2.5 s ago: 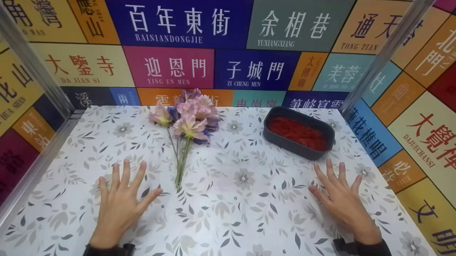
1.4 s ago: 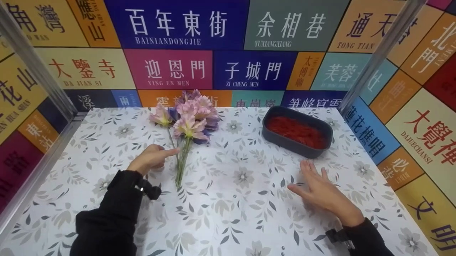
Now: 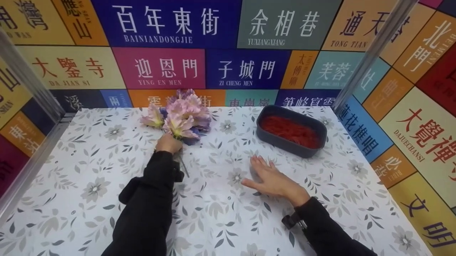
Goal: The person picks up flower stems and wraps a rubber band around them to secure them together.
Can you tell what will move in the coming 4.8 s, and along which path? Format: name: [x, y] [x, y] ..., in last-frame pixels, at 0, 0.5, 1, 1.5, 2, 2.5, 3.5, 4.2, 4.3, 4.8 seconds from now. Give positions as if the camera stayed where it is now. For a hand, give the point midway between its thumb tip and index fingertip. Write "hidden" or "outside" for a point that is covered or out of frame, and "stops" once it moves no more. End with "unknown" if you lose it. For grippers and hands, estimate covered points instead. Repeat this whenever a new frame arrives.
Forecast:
bunch of pink, purple and blue flowers: [177, 130] [170, 130] [170, 133] [178, 131] [175, 136] [164, 147] [160, 141] [162, 147] stops
left hand: [181, 140] [185, 139] [194, 134] [207, 128] [212, 126] [198, 138] [195, 138] [195, 141] stops
right hand: [252, 166] [246, 163] [228, 159] [228, 152] [233, 156] [236, 158] [235, 164] [232, 165] [231, 165] [264, 125]

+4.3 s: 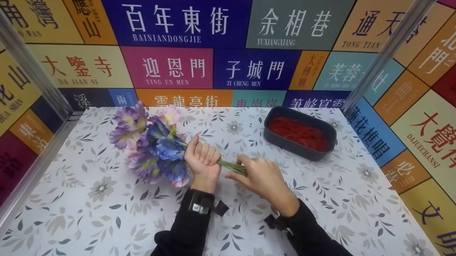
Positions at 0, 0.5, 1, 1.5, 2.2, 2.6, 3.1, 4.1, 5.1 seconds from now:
bunch of pink, purple and blue flowers: [170, 148] [167, 147] [165, 152] [165, 152] [165, 152] [165, 152] [164, 152] [160, 153] [158, 152]
red rubber band: hidden hidden hidden hidden [307, 133] [311, 122] [302, 120] [266, 161] [264, 162]
right hand: [238, 167] [273, 127] [300, 128] [303, 132] [309, 124] [314, 114] [304, 114] [272, 153] [270, 154]

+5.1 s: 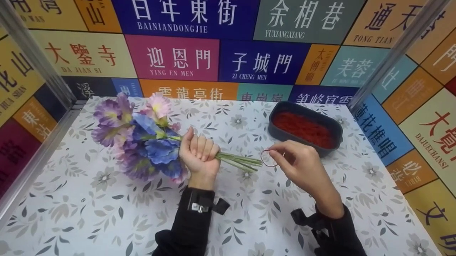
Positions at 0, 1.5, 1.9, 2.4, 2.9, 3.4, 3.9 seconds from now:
bunch of pink, purple and blue flowers: [162, 144] [163, 144] [163, 144] [170, 143] [181, 142] stops
red rubber band: [269, 158] [260, 163] [256, 162] [246, 164] stops
left hand: [197, 137] [198, 138] [199, 138] [207, 138] [219, 141] stops
right hand: [275, 150] [261, 156] [260, 156] [250, 161] [251, 156] [256, 161] [252, 163]

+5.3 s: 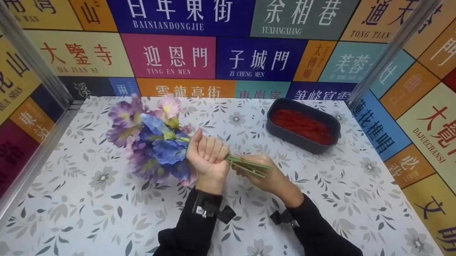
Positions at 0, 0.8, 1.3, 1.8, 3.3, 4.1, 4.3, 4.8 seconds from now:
bunch of pink, purple and blue flowers: [170, 144] [155, 146] [160, 143] [176, 133] [170, 143] [161, 146] stops
red rubber band: [232, 163] [223, 166] [233, 164] [248, 162] [238, 163] [231, 163] stops
left hand: [205, 139] [189, 138] [196, 138] [212, 136] [204, 138] [195, 138] stops
right hand: [238, 163] [226, 181] [239, 171] [259, 149] [235, 159] [229, 170] stops

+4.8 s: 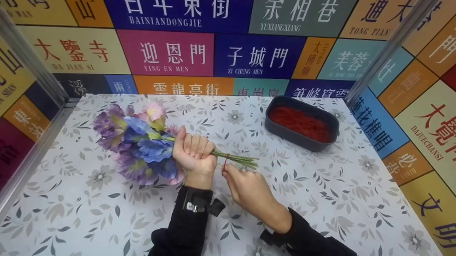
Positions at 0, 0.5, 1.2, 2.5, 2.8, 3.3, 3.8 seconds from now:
red rubber band: [226, 161] [226, 160] [229, 161] [243, 157] stops
right hand: [229, 170] [230, 171] [234, 170] [267, 156] [273, 154] stops

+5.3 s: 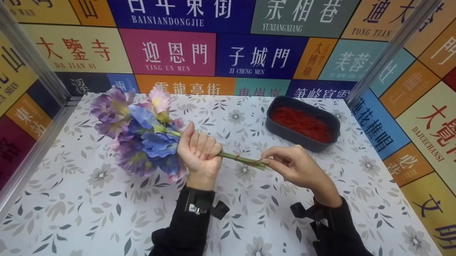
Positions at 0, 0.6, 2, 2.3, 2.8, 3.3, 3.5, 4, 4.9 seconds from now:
bunch of pink, purple and blue flowers: [160, 137] [164, 133] [175, 133] [175, 133] [172, 134] [170, 133] [170, 133] [175, 128] [217, 113]
red rubber band: [247, 161] [248, 165] [248, 167] [247, 168] [247, 167] hidden hidden hidden [239, 178]
left hand: [197, 134] [201, 133] [212, 135] [211, 135] [210, 135] [209, 135] [209, 135] [213, 134] [242, 131]
right hand: [267, 159] [265, 164] [257, 163] [262, 149] [255, 148] [243, 166] [246, 170] [246, 174] [244, 183]

